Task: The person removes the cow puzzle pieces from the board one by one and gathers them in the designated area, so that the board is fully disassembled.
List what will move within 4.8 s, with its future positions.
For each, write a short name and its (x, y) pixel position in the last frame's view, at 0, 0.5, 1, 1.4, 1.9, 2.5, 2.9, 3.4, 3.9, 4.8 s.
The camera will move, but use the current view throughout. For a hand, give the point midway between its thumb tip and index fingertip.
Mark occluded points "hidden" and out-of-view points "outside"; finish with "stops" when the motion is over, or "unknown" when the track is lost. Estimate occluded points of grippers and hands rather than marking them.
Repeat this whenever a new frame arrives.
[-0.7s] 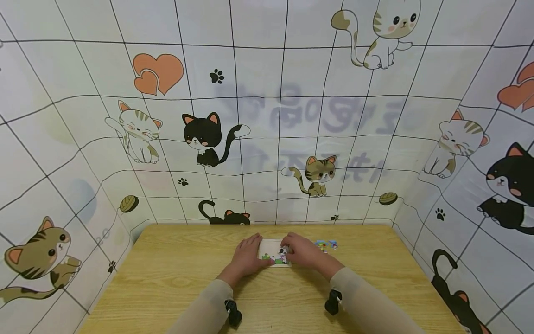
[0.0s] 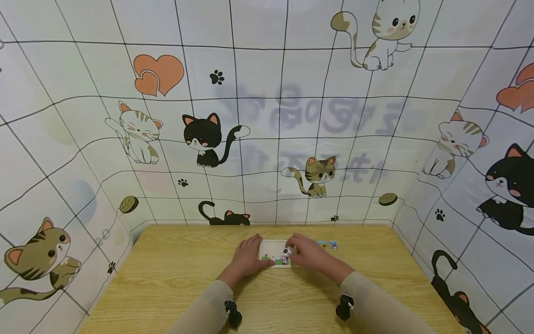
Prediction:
white puzzle piece with black cow spot: (288, 250) (294, 249) (304, 249) (311, 250) (322, 247) (331, 250) (334, 250) (336, 252) stops
right hand: (290, 252) (298, 250) (307, 250) (314, 251) (326, 248) (334, 250) (337, 252) (339, 253) (341, 255) (340, 257)

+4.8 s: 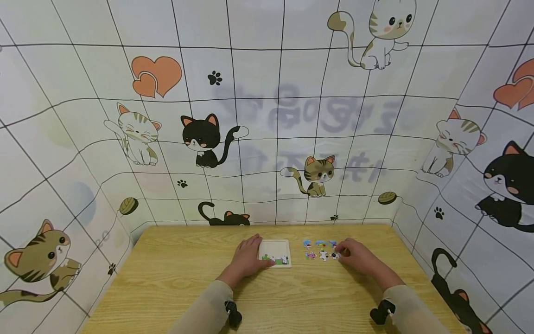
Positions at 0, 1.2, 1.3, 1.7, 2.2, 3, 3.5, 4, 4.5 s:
right hand: (340, 256) (318, 254) (313, 254) (291, 255) (278, 258) (273, 259) (270, 260) stops

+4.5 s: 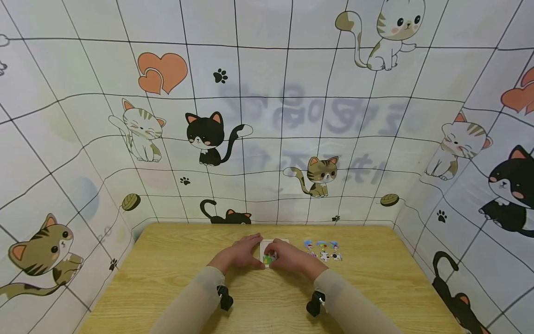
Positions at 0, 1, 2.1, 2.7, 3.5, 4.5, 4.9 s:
green corner puzzle piece: (268, 260) (268, 259) (269, 259) (274, 257) (289, 259) (308, 261) (313, 262)
right hand: (271, 261) (271, 260) (272, 260) (278, 258) (293, 259) (311, 260) (315, 261)

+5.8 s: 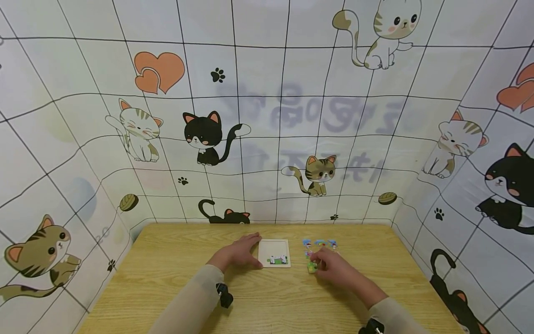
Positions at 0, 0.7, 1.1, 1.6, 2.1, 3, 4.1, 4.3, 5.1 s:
right hand: (316, 268) (315, 268) (315, 268) (315, 268) (311, 263) (279, 261) stops

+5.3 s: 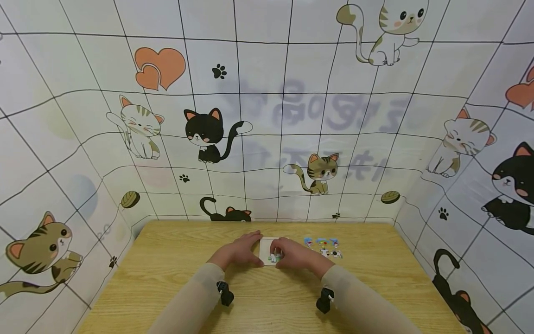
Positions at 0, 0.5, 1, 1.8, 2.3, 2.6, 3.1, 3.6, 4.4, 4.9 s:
green and white edge puzzle piece: (275, 258) (275, 257) (275, 258) (277, 256) (282, 255) (288, 255) (300, 255) (311, 257) (325, 260) (327, 261)
right hand: (277, 261) (277, 261) (277, 261) (277, 258) (283, 257) (289, 257) (300, 256) (312, 258) (324, 261) (328, 263)

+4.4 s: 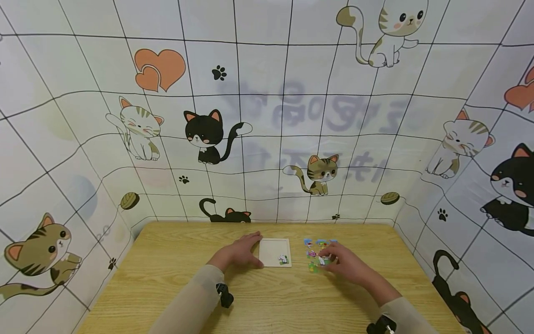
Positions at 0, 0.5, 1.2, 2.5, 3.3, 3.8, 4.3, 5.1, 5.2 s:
right hand: (324, 262) (328, 264) (329, 269) (327, 267) (299, 259) (287, 259) (283, 262) stops

